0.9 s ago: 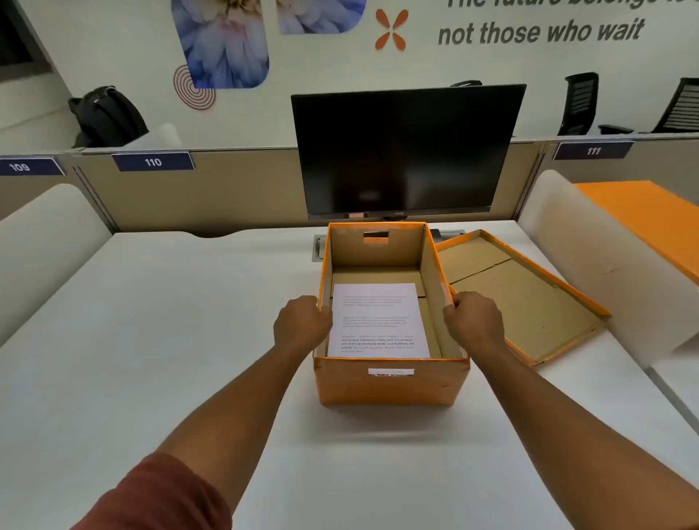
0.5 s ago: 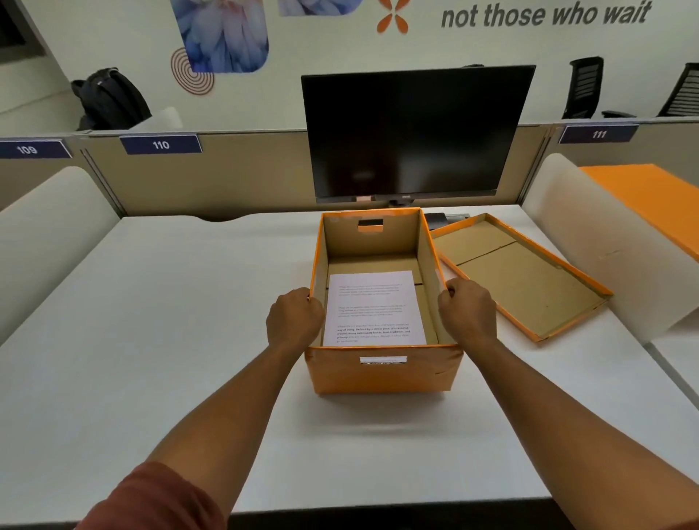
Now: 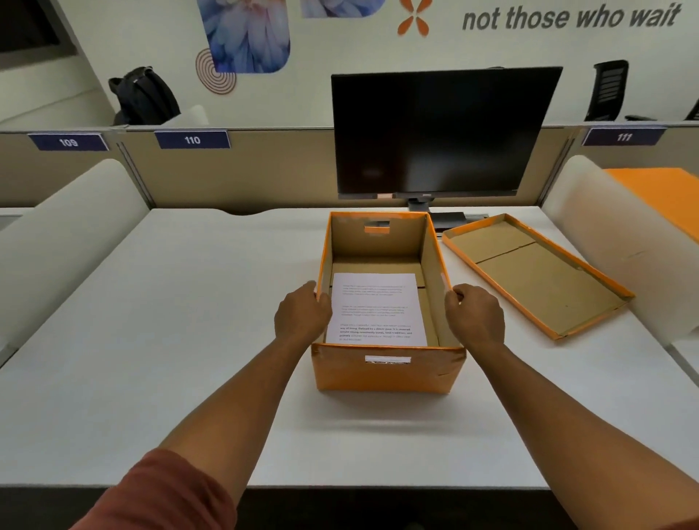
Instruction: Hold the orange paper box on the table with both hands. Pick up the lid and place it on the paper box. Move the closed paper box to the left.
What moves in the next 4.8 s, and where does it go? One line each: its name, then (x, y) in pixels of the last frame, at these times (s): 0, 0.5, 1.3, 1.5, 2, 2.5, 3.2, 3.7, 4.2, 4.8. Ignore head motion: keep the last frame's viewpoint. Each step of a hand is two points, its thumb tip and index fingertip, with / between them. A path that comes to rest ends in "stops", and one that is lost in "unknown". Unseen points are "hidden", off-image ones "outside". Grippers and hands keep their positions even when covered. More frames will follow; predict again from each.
orange box lid: (535, 273) (535, 273) (550, 268) (548, 267) (548, 243) (535, 170) (423, 188) (392, 256) (386, 277) (387, 277)
left hand: (325, 292)/(319, 295) (429, 270)/(421, 251) (500, 277)/(489, 272) (489, 274)/(480, 270) (490, 265)/(483, 257) (444, 246)/(449, 244) (343, 241)/(347, 259) (322, 284)/(318, 307) (317, 309)/(320, 336) (323, 295)/(304, 280)
right hand: (453, 289)/(454, 293) (520, 296)/(516, 288) (545, 325)/(542, 326) (553, 325)/(539, 324) (575, 267)/(569, 267) (602, 178)/(592, 172) (525, 219)/(510, 219) (458, 308)/(456, 325) (461, 321)/(454, 332) (456, 294)/(466, 288)

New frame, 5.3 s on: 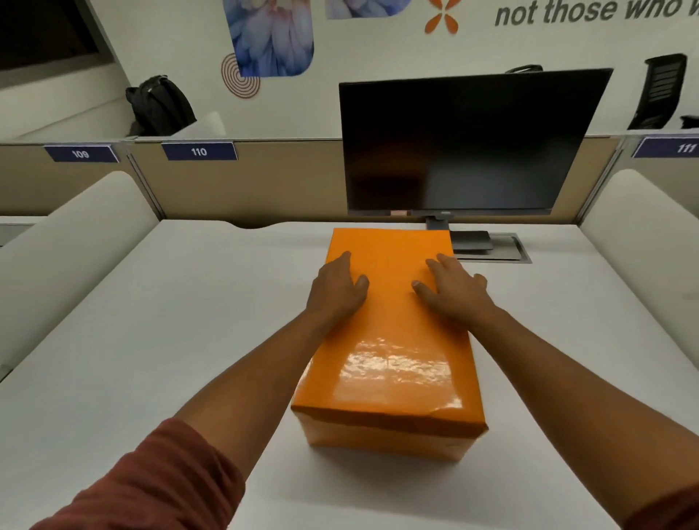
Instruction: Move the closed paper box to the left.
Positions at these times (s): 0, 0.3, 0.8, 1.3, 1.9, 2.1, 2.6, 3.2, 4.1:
orange cardboard box: (388, 372) (388, 372) (388, 372) (387, 365) (266, 363) (217, 371) (150, 342) (92, 312) (64, 306)
orange box lid: (391, 322) (391, 322) (391, 323) (387, 320) (267, 313) (223, 318) (159, 295) (111, 274) (85, 270)
left hand: (365, 275)/(344, 251) (364, 275)/(343, 256) (345, 275)/(319, 266) (310, 296)/(326, 323) (174, 310)/(201, 329) (126, 317)/(158, 338) (62, 295)/(95, 314) (30, 264)/(49, 286) (61, 262)/(69, 253)
right hand: (415, 281)/(429, 258) (412, 284)/(425, 261) (456, 282)/(460, 283) (447, 299)/(432, 312) (323, 282)/(320, 297) (280, 285)/(282, 301) (217, 264)/(228, 287) (168, 249)/(182, 268) (135, 258)/(149, 264)

